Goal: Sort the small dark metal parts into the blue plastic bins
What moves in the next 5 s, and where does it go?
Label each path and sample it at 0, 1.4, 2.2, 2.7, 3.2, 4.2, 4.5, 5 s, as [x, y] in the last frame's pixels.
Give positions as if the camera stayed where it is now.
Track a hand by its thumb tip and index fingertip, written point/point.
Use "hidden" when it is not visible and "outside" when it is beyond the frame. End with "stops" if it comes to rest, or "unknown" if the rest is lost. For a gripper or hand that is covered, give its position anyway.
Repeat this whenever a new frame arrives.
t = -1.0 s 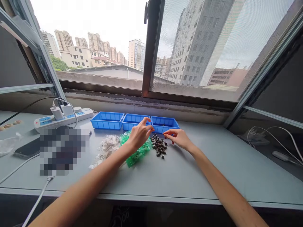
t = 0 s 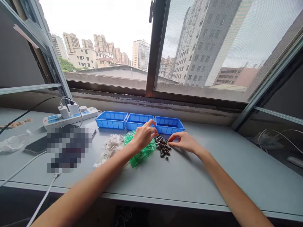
small dark metal part: hidden hidden hidden hidden hidden hidden [164, 137] [164, 131]
left hand: [157, 134]/[155, 136] [162, 133]/[160, 127] [158, 129]/[157, 123] [159, 130]/[156, 127] [159, 132]/[157, 128] [158, 133]/[155, 133] [164, 138]/[161, 135] [161, 133]/[162, 131]
right hand: [168, 143]/[169, 144] [167, 129]/[163, 129] [174, 125]/[172, 123] [166, 139]/[166, 143] [165, 142]/[168, 143] [165, 142]/[161, 140] [164, 138]/[162, 133] [165, 132]/[162, 128]

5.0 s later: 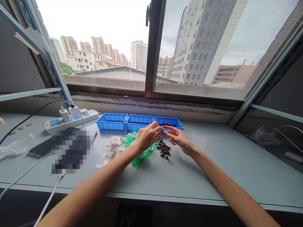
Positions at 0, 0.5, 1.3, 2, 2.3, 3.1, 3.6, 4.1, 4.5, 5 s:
small dark metal part: hidden hidden hidden hidden hidden hidden [160, 137] [165, 133] [162, 132] [162, 131]
left hand: [160, 133]/[161, 131] [163, 132]/[161, 129] [155, 122]/[155, 122] [155, 123]/[156, 122] [155, 124]/[156, 123] [157, 132]/[157, 133] [161, 131]/[159, 137] [164, 136]/[162, 134] [160, 133]/[161, 132] [160, 133]/[162, 131]
right hand: [164, 132]/[161, 128] [165, 130]/[162, 129] [170, 127]/[170, 121] [165, 132]/[166, 137] [164, 138]/[164, 137] [163, 139]/[162, 139] [160, 137]/[160, 136] [166, 130]/[165, 128] [163, 132]/[163, 129] [162, 132]/[161, 128]

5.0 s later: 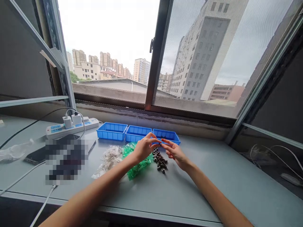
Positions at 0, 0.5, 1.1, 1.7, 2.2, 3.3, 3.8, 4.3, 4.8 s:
small dark metal part: [160, 143] [161, 143] [168, 139] [173, 138] [173, 138] hidden hidden hidden hidden
left hand: [158, 145]/[161, 144] [159, 144]/[160, 143] [159, 144]/[157, 145] [158, 143]/[156, 145] [156, 139]/[155, 143] [157, 139]/[154, 141] [154, 135]/[153, 138] [154, 136]/[153, 139] [155, 137]/[154, 140]
right hand: [161, 144]/[160, 140] [160, 145]/[159, 141] [168, 138]/[166, 139] [172, 137]/[171, 137] [171, 137]/[171, 138] [169, 138]/[167, 137] [167, 180]/[156, 153] [163, 159]/[161, 153] [164, 156]/[162, 153]

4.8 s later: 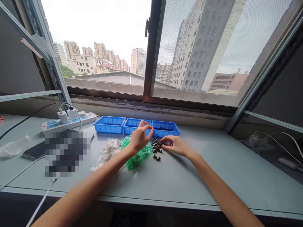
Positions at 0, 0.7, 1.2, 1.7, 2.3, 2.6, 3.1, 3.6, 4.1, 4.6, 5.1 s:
small dark metal part: [161, 145] [160, 138] [160, 137] [159, 137] [158, 136] [160, 136] stops
left hand: [153, 129]/[152, 132] [159, 138]/[157, 138] [159, 140]/[159, 136] [159, 138]/[157, 136] [156, 139]/[157, 137] [159, 140]/[157, 138] [157, 137]/[156, 134] [153, 137]/[156, 138] [158, 143]/[155, 142] [156, 137]/[159, 134] [157, 140]/[154, 137]
right hand: [162, 147]/[160, 144] [160, 139]/[160, 139] [158, 138]/[156, 136] [159, 137]/[156, 135] [158, 136]/[157, 135] [160, 136]/[158, 133] [158, 136]/[158, 134] [160, 135]/[160, 133] [161, 135]/[161, 132] [160, 136]/[158, 134] [160, 134]/[158, 133]

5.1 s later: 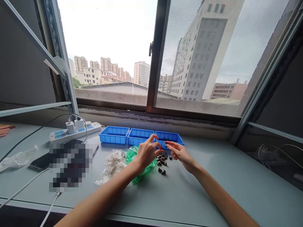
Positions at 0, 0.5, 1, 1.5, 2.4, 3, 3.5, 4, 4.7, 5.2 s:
small dark metal part: [166, 145] [178, 139] hidden hidden hidden hidden hidden hidden hidden hidden
small dark metal part: [170, 158] [170, 158] [170, 158] [172, 158] [167, 148] [164, 148] hidden hidden hidden hidden
left hand: [162, 151]/[159, 148] [159, 147]/[158, 148] [158, 146]/[159, 148] [167, 182]/[158, 170] [165, 153]/[163, 149] [165, 153]/[163, 146] [158, 145]/[157, 146] [159, 147]/[156, 150] [161, 150]/[158, 152] [161, 150]/[164, 145]
right hand: [166, 145]/[163, 143] [176, 139]/[176, 140] [172, 143]/[171, 139] [172, 160]/[171, 158] [166, 150]/[165, 150] [164, 148]/[163, 148] [164, 152]/[164, 151] [162, 159]/[159, 156] [161, 151]/[160, 147] [163, 148]/[160, 144]

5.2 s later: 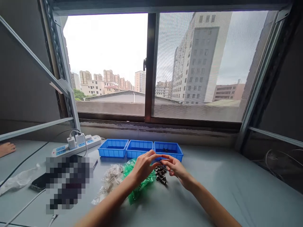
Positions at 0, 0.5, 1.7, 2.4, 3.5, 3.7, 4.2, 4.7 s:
small dark metal part: [161, 160] [161, 158] [161, 157] [160, 157] [175, 147] [177, 148] [178, 149] hidden
left hand: [160, 163]/[162, 157] [160, 160]/[160, 158] [162, 160]/[158, 156] [158, 157]/[160, 155] [157, 158]/[159, 160] [155, 159]/[156, 163] [157, 158]/[156, 160] [159, 160]/[156, 162]
right hand: [160, 161]/[158, 156] [161, 160]/[158, 158] [161, 160]/[159, 155] [160, 161]/[158, 155] [173, 148]/[173, 148] [175, 148]/[176, 148] [175, 150]/[176, 149] [168, 184]/[163, 165]

